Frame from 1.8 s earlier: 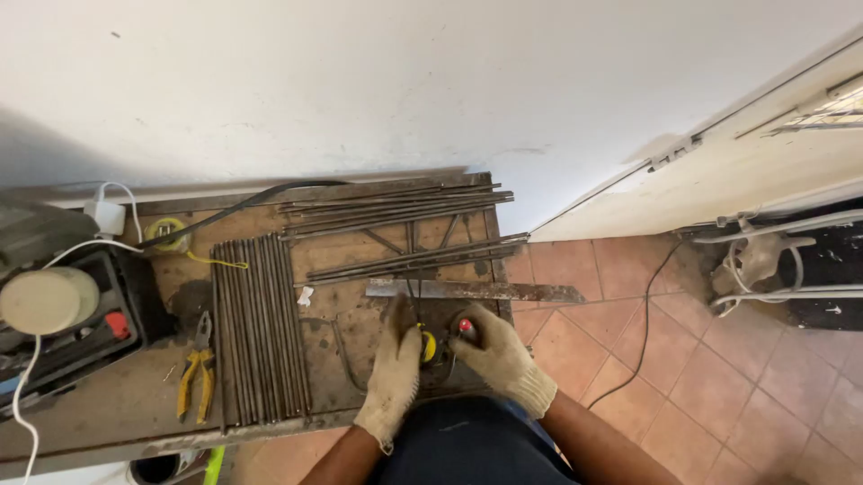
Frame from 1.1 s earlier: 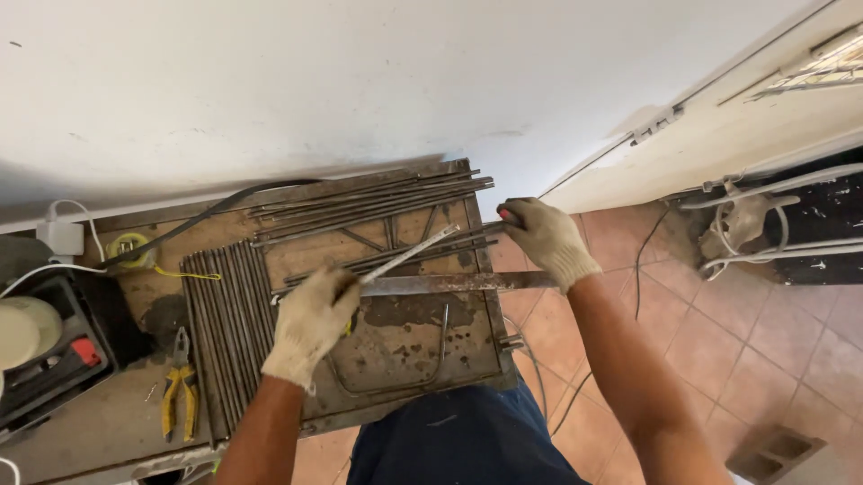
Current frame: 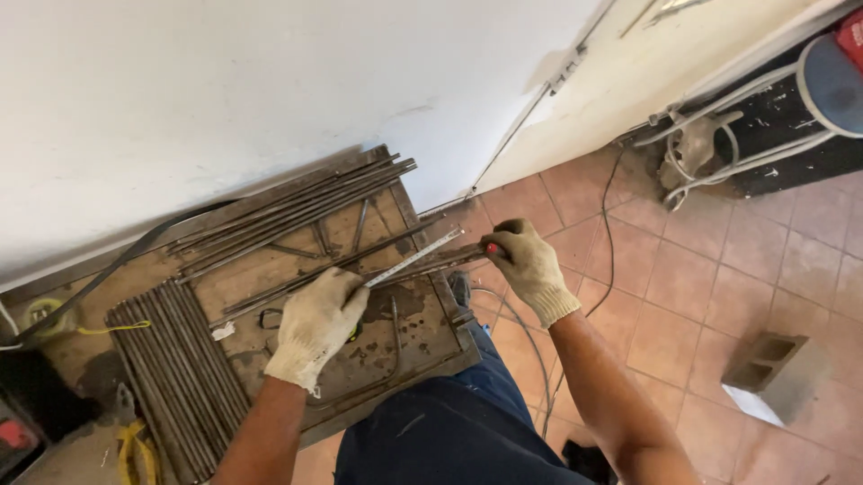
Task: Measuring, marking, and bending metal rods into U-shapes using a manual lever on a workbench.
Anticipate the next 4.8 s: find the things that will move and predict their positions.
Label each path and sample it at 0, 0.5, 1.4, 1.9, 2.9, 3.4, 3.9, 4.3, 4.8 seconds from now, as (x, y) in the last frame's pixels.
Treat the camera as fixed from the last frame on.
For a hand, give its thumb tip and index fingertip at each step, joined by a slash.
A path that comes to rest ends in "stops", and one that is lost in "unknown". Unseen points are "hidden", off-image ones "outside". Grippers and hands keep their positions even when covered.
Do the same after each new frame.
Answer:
yellow and black tape measure: (351, 323) (391, 323) (396, 288) (392, 290) (395, 289) stops
gray scriber with red cap: (494, 249) (540, 264) (511, 261) (485, 247) (535, 198) (444, 227) (436, 225) stops
left hand: (372, 293)/(366, 292) (414, 293)/(407, 299) (409, 282)/(390, 299) (403, 283)/(386, 299) (410, 283)/(389, 302) (402, 275)/(391, 291) (410, 277)/(392, 291) stops
right hand: (486, 251)/(485, 238) (521, 267)/(526, 252) (493, 261)/(498, 245) (450, 253)/(445, 237) (491, 209)/(485, 190) (434, 256)/(431, 251) (420, 250)/(430, 250) stops

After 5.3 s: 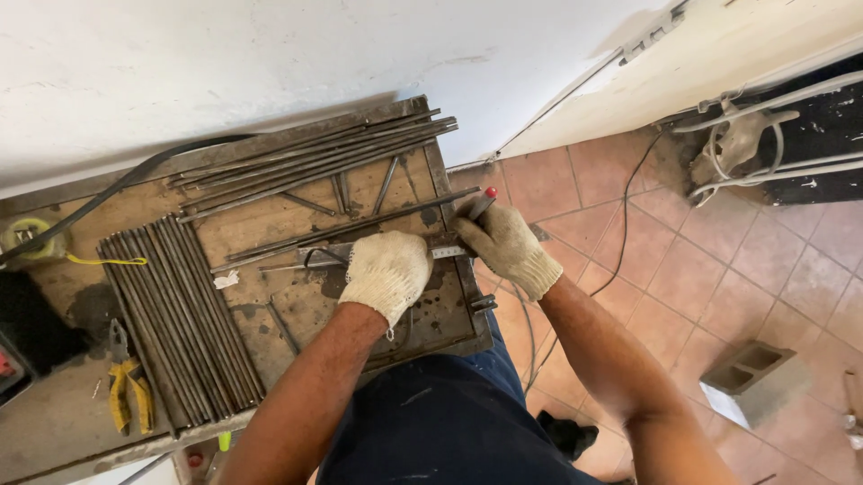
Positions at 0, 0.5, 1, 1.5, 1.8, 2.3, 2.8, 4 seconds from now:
gray scriber with red cap: (481, 205) (481, 200) (478, 197) (482, 196) (476, 195) (478, 194) (483, 195) (424, 175)
left hand: (439, 258)/(418, 266) (440, 259)/(420, 265) (443, 260)/(422, 265) (444, 262)/(424, 266) (445, 264)/(425, 267) (447, 267)/(428, 269) (447, 272)/(428, 273) (445, 275)/(426, 275)
right hand: (460, 227)/(463, 227) (456, 223)/(460, 223) (455, 221)/(462, 222) (456, 215)/(461, 218) (460, 218)/(466, 222) (457, 217)/(462, 222) (453, 215)/(457, 218) (422, 206)/(445, 194)

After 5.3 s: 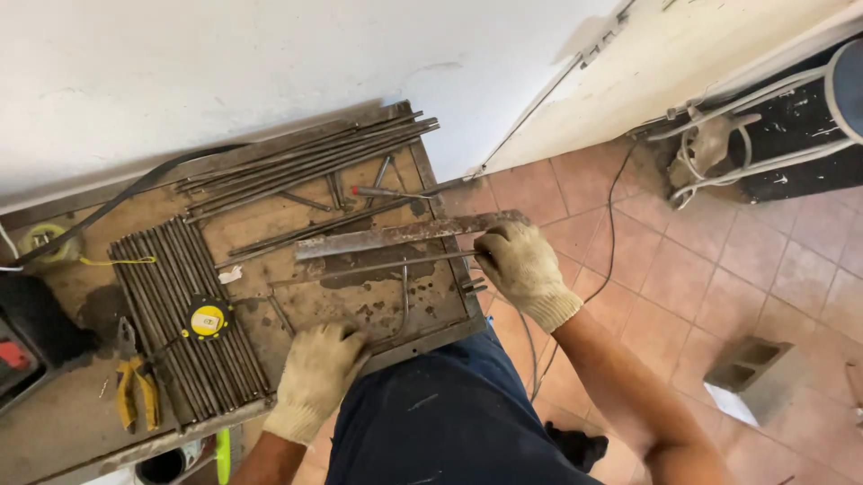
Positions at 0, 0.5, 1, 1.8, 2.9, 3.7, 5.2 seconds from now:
thin steel rod: (398, 264) (404, 308) (443, 317) (451, 323) (430, 298) (431, 299) (442, 296)
U-shaped steel rod: (357, 348) (303, 313) stops
left hand: (365, 350)/(361, 341) (293, 308)/(291, 305) (420, 348)/(401, 326) (426, 360)/(393, 336) (419, 319)/(396, 320) (423, 314)/(405, 319) (466, 294)/(456, 296)
right hand: (475, 252)/(480, 250) (499, 289)/(501, 279) (520, 301)/(520, 289) (528, 308)/(529, 298) (503, 283)/(500, 276) (501, 282)/(497, 276) (501, 283)/(499, 268)

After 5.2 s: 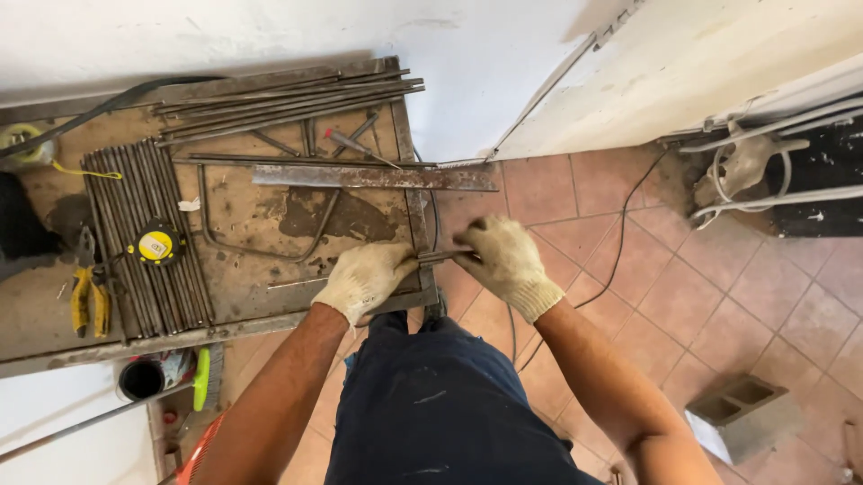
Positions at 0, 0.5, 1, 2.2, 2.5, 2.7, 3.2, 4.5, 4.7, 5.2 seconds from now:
rusty square metal tube: (375, 176) (383, 185) (447, 250) (622, 296) (606, 290) (589, 275) (555, 249) (554, 261) (541, 281) (527, 318)
right hand: (456, 258)/(458, 243) (439, 239)/(442, 195) (454, 316)/(462, 284) (626, 331)/(626, 307) (622, 324)/(624, 299) (602, 300)/(600, 272) (555, 266)/(567, 245) (540, 277)/(569, 256) (528, 297)/(562, 286) (537, 329)/(539, 336)

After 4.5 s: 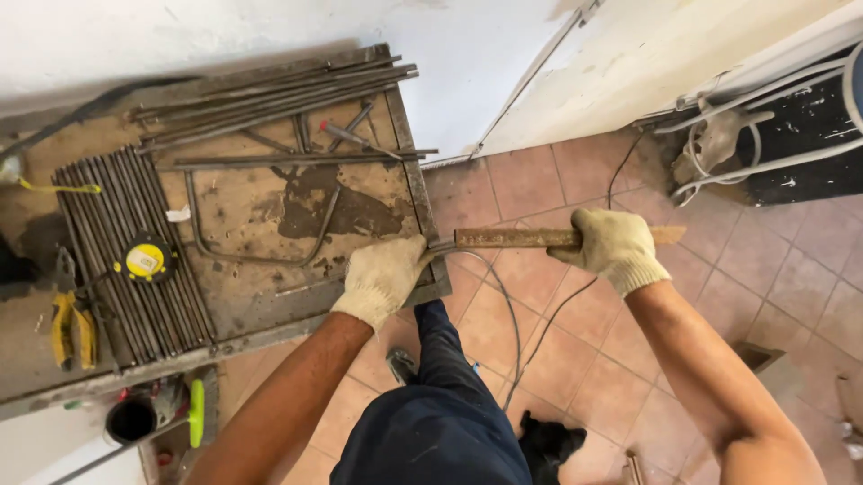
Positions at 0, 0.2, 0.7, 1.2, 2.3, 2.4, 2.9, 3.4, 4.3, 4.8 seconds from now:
rusty square metal tube: (566, 238) (557, 260) (551, 296) (550, 298) (524, 342) (527, 342) (528, 341) (562, 387) (529, 340) (512, 349)
right hand: (554, 256)/(580, 232) (545, 277)/(578, 262) (563, 307)/(564, 314) (544, 304)/(549, 318) (514, 342)/(521, 360) (518, 340)/(517, 354) (528, 330)/(513, 356) (551, 379)/(545, 397) (518, 332)/(519, 355) (512, 343)/(502, 362)

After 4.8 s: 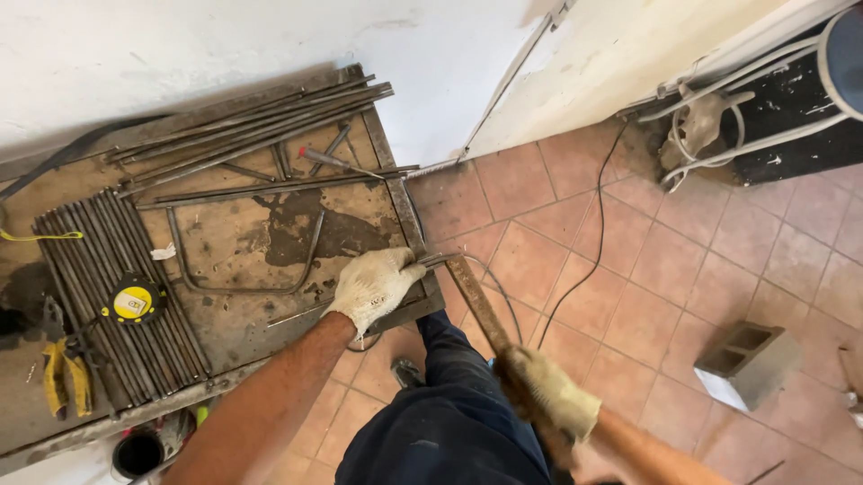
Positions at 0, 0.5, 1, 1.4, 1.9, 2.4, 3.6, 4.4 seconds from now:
yellow and black tape measure: (134, 302) (134, 302) (134, 302) (134, 302) (134, 302) (134, 302) (134, 302) (174, 308)
rusty square metal tube: (508, 357) (570, 413) (535, 244) (377, 192) (340, 211) stops
thin steel rod: (398, 276) (405, 275) (414, 276) (418, 267) (409, 276) (351, 203) (307, 287) (304, 293)
left hand: (421, 266)/(407, 280) (424, 268)/(413, 270) (437, 281)/(412, 285) (428, 272)/(408, 285) (425, 268)/(406, 280) (357, 211)/(377, 212) (255, 358)/(243, 364) (195, 324)/(150, 295)
right hand: (507, 352)/(499, 372) (563, 414)/(571, 432) (539, 267)/(536, 247) (399, 208)/(384, 183) (444, 247)/(451, 244) (478, 233)/(454, 218) (378, 267)/(377, 251) (384, 327)/(386, 274)

